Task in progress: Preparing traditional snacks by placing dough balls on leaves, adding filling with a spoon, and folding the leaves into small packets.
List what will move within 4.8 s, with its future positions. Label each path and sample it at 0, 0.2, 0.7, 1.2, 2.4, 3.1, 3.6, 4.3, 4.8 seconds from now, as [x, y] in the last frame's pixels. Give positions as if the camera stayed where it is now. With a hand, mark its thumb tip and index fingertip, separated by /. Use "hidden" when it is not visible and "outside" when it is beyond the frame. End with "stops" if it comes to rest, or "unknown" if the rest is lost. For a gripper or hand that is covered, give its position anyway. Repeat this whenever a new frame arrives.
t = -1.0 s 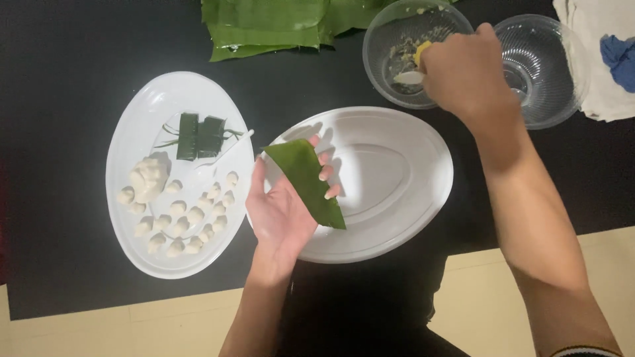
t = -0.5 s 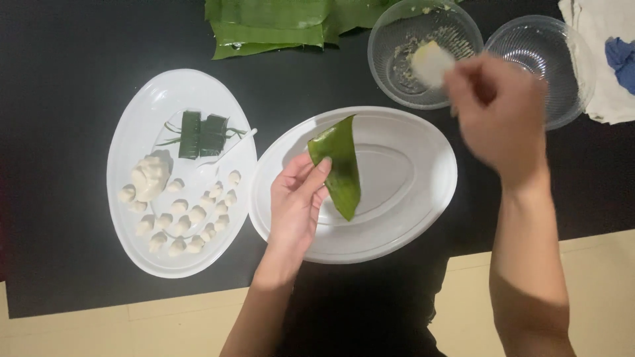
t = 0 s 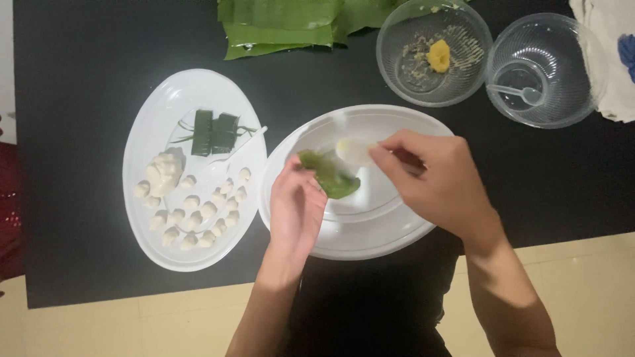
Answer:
small banana leaf piece: [329, 175] [296, 187] [311, 187] [326, 186] [378, 179] [363, 167] [366, 177] [361, 177] [367, 180]
white plastic spoon: [365, 154] [355, 178] [340, 173] [438, 71] stops
clear plastic spoon: [518, 93] [518, 93] [518, 93] hidden [556, 68] [390, 179] [381, 176] [383, 191] [388, 176]
left hand: [316, 175]/[310, 159] [278, 159]/[308, 149] [303, 154]/[319, 128] [322, 155]/[338, 141] [362, 139]/[383, 134] [339, 137]/[365, 122] [344, 144]/[372, 128] [336, 145]/[362, 129] [342, 147]/[368, 132]
right hand: [372, 153]/[381, 170] [362, 176]/[367, 192] [340, 169]/[352, 187] [441, 76]/[451, 89] [556, 71]/[554, 71] [404, 216]/[399, 199] [400, 215]/[392, 201] [403, 213]/[395, 197] [409, 201]/[402, 188]

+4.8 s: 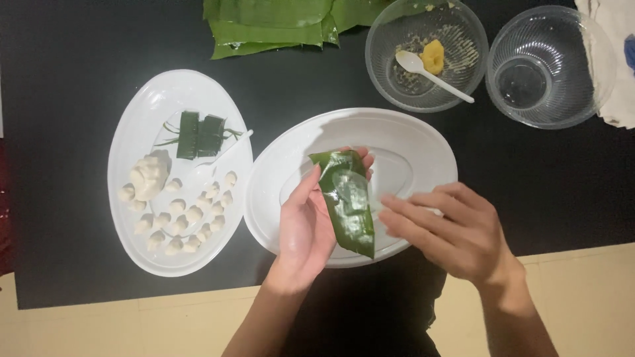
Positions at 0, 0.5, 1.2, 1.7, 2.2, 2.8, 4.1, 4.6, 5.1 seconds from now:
small banana leaf piece: [348, 200] [327, 200] [288, 243] [292, 257] [312, 232] [347, 236] [336, 229] [322, 230] [323, 231]
clear plastic spoon: [367, 199] [542, 98] hidden hidden [535, 67] stops
small white dough ball: [204, 201] [204, 201] [204, 201] [343, 135] [569, 28] [535, 61] [457, 165] [399, 146] [395, 147]
left hand: [321, 166]/[351, 149] [296, 170]/[324, 152] [271, 211]/[289, 204] [275, 223]/[285, 210] [291, 207]/[321, 193] [329, 204]/[352, 192] [318, 200]/[341, 193] [307, 201]/[329, 194] [309, 200]/[333, 196]
right hand: [388, 227]/[381, 213] [560, 114]/[547, 113] [232, 186]/[241, 180] [175, 207]/[178, 204] [555, 27]/[565, 23] [537, 32]/[546, 28] [461, 168]/[455, 158] [397, 140]/[386, 136] [401, 146]/[382, 129]

